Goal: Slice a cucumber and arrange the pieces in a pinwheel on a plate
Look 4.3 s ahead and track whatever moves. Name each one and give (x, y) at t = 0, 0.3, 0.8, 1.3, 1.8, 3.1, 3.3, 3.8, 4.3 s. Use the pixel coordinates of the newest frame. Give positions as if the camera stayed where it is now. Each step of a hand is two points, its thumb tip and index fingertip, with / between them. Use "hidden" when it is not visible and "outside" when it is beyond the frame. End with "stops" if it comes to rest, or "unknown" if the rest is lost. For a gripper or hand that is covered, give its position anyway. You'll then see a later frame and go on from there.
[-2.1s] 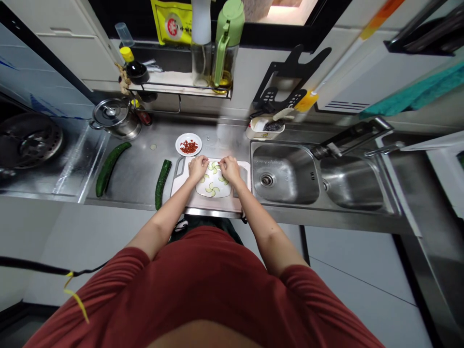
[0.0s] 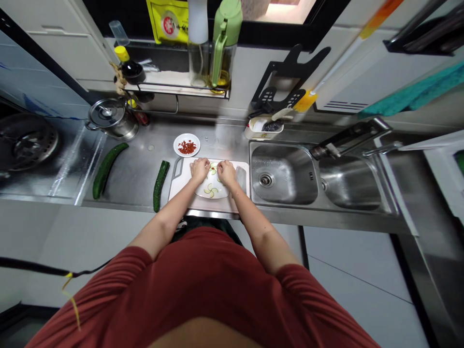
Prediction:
left hand: (210, 166)/(210, 165) (211, 167)/(210, 167) (211, 166)/(210, 166) (211, 166)/(210, 166) (210, 166)/(209, 166) (182, 156)/(182, 155) (186, 152)/(186, 150) (189, 150)/(189, 149) (187, 145)/(187, 147)
right hand: (219, 167)/(217, 167) (217, 168)/(216, 168) (215, 167)/(215, 168) (216, 167)/(216, 167) (217, 167)/(216, 167) (219, 186)/(219, 188) stops

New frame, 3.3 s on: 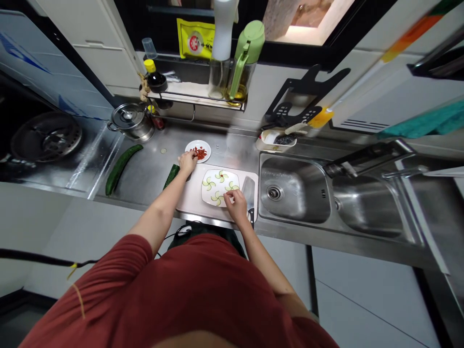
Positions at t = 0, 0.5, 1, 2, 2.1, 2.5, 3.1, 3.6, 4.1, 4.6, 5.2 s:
small red chili slice: hidden hidden (198, 151) (218, 160) (219, 161) (220, 162) (197, 155) (203, 159) (198, 156) (206, 160) (228, 187)
left hand: (197, 158)/(197, 156) (200, 156)/(200, 155) (198, 151)/(198, 153) (216, 160)/(216, 161) (218, 162)/(218, 163) (220, 162)/(220, 164) (199, 157)/(199, 154) (204, 158)/(203, 159) (198, 157)/(198, 153) (207, 161)/(205, 160) (224, 190)/(229, 187)
right hand: (227, 194)/(226, 197) (229, 195)/(228, 197) (229, 195)/(228, 197) (226, 167)/(224, 167) (224, 164)/(222, 163) (224, 162)/(222, 165) (229, 168)/(228, 170) (241, 177)/(240, 178) (241, 180)/(239, 181) (241, 183)/(239, 184) (235, 188)/(234, 189)

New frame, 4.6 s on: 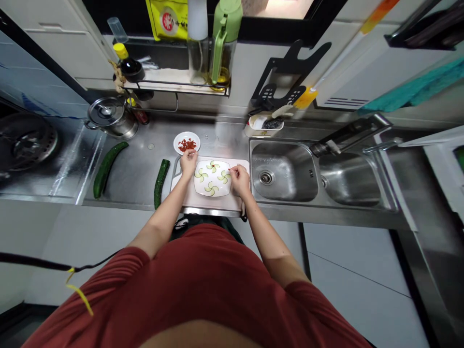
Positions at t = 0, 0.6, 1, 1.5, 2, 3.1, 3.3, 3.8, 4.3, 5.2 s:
small red chili slice: (196, 152) (220, 176) stops
left hand: (197, 153)/(195, 152) (217, 180)/(221, 177) (219, 182)/(225, 178) (219, 182)/(225, 178) (219, 181)/(223, 177) (220, 181)/(224, 178) (220, 181)/(224, 178) (219, 176)/(221, 174) (194, 167)/(197, 165) (185, 151)/(185, 151)
right hand: (232, 171)/(231, 172) (228, 177)/(226, 178) (227, 176)/(226, 177) (227, 176)/(226, 176) (228, 176)/(226, 175) (228, 176)/(227, 175) (228, 177)/(227, 175) (230, 174)/(229, 174) (236, 176)/(235, 177) (233, 182)/(233, 183)

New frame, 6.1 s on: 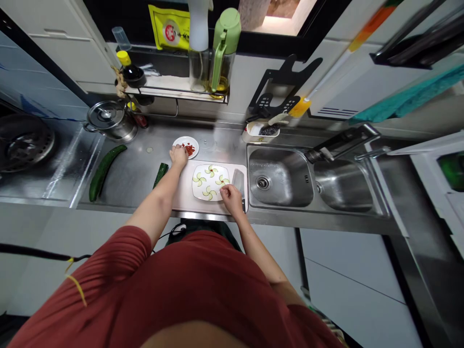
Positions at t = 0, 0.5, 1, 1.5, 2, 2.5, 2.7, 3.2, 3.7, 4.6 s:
small red chili slice: hidden hidden hidden (185, 150) (204, 158) (212, 167) (214, 169) (213, 172) (213, 173) (209, 191)
left hand: (187, 152)/(187, 152) (182, 150)/(182, 152) (178, 156)/(178, 156) (187, 150)/(186, 152) (203, 157)/(202, 158) (212, 168)/(211, 168) (213, 169)/(212, 169) (214, 171)/(211, 172) (211, 174)/(211, 173) (207, 190)/(207, 189)
right hand: (222, 190)/(222, 191) (223, 189)/(222, 190) (222, 189)/(221, 191) (221, 188)/(220, 189) (218, 170)/(217, 171) (215, 167)/(215, 169) (214, 169)/(215, 171) (214, 170)/(215, 172) (215, 174)/(215, 175) (211, 192)/(211, 195)

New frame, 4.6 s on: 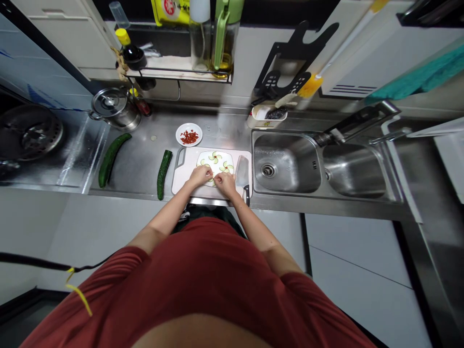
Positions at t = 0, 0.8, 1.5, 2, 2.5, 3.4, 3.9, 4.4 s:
left hand: (211, 177)/(212, 176) (212, 177)/(212, 176) (212, 178)/(212, 176) (211, 176)/(212, 175) (212, 178)/(212, 176) (188, 150)/(188, 148) (185, 145)/(183, 143) (183, 144)/(183, 144)
right hand: (215, 179)/(216, 181) (214, 179)/(216, 181) (216, 177)/(216, 178) (217, 176)/(217, 177) (215, 178)/(216, 179) (226, 174)/(225, 176) (225, 177)/(225, 180) (225, 179)/(225, 181)

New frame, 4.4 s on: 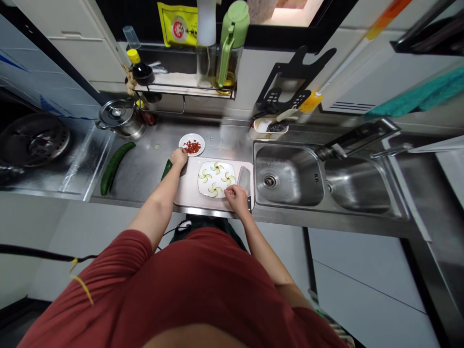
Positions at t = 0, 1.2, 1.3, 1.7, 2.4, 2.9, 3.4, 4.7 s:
small red chili slice: (186, 152) (214, 157) (215, 157) (215, 159) (208, 157) (200, 168) (202, 172) (205, 175)
left hand: (186, 153)/(186, 153) (214, 157)/(212, 156) (214, 158)/(213, 156) (215, 160)/(214, 159) (208, 160)/(207, 156) (199, 170)/(199, 167) (201, 174)/(200, 171) (203, 175)/(202, 173)
right hand: (227, 191)/(227, 193) (221, 160)/(220, 162) (220, 159)/(219, 162) (218, 160)/(217, 163) (218, 162)/(217, 165) (211, 171)/(210, 172) (208, 175)/(207, 176) (209, 175)/(208, 175)

